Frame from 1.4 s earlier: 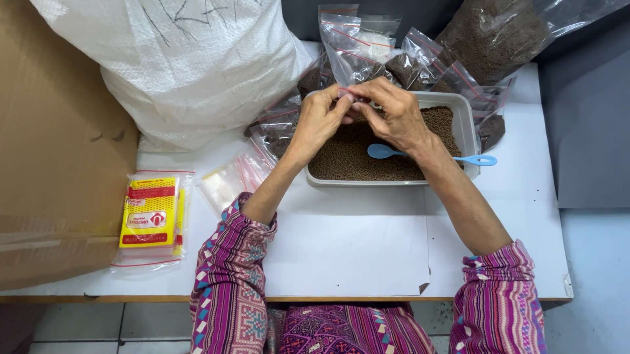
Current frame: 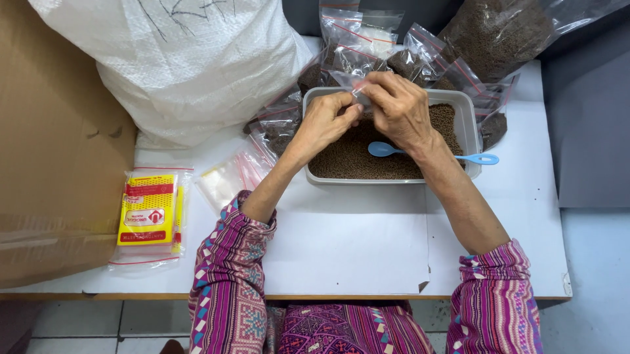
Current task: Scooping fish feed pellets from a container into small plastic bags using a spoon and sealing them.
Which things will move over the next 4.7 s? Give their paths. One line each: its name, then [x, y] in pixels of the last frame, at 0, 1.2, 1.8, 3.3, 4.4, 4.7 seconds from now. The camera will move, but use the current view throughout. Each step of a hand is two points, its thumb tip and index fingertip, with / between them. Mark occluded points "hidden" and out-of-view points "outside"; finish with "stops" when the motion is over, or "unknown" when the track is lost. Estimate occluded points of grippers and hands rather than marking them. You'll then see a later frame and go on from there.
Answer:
small clear zip bag: [354, 90] [363, 106] [367, 108] [369, 108] [369, 104] [374, 109]
left hand: [360, 107]/[359, 118] [366, 121]/[371, 83] [371, 119]/[371, 72] [378, 134]/[372, 85] [378, 123]/[368, 83] [384, 135]/[377, 81]
right hand: [368, 88]/[361, 94] [377, 91]/[370, 88] [384, 94]/[381, 52] [376, 104]/[373, 52] [374, 103]/[380, 52] [384, 110]/[375, 57]

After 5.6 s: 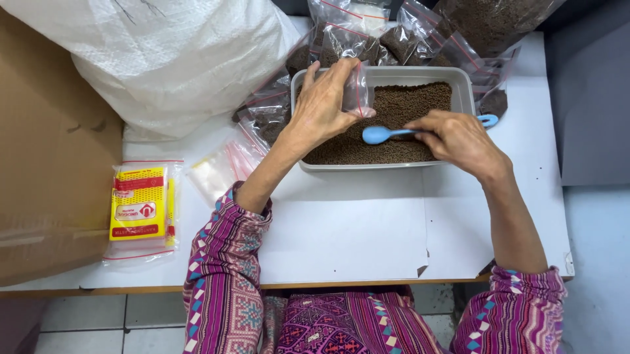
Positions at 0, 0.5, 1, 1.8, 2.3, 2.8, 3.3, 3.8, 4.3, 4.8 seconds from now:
blue plastic spoon: [429, 128] [418, 128] [429, 129] [438, 126] [449, 112] [430, 109] [433, 114] [423, 135] [416, 128] [435, 119]
right hand: [419, 135]/[407, 124] [396, 133]/[384, 123] [416, 130]/[406, 120] [429, 129]/[419, 119] [440, 111]/[430, 100] [403, 108]/[395, 99] [409, 109]/[402, 104] [405, 137]/[397, 136] [400, 132]/[392, 128] [418, 120]/[413, 114]

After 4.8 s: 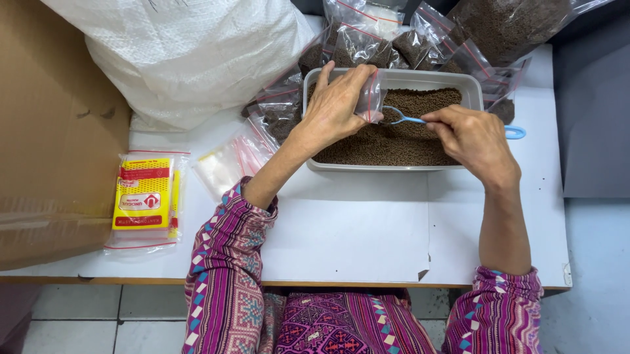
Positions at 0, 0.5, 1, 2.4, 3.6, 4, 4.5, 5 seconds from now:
blue plastic spoon: [449, 124] [470, 114] [448, 113] [431, 130] [464, 118] [456, 110] [428, 109] [475, 118]
right hand: [431, 124]/[425, 118] [457, 110]/[452, 102] [422, 108]/[418, 104] [414, 131]/[408, 125] [452, 116]/[446, 109] [439, 107]/[433, 101] [394, 105]/[395, 104] [449, 114]/[448, 113]

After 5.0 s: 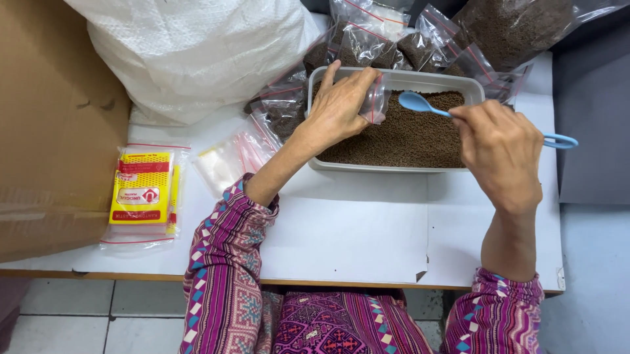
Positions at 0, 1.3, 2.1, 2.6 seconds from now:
blue plastic spoon: [482, 121] [450, 135] [466, 119] [437, 115]
right hand: [456, 117]/[456, 115] [433, 133]/[429, 129] [454, 114]/[446, 107] [407, 114]/[407, 108]

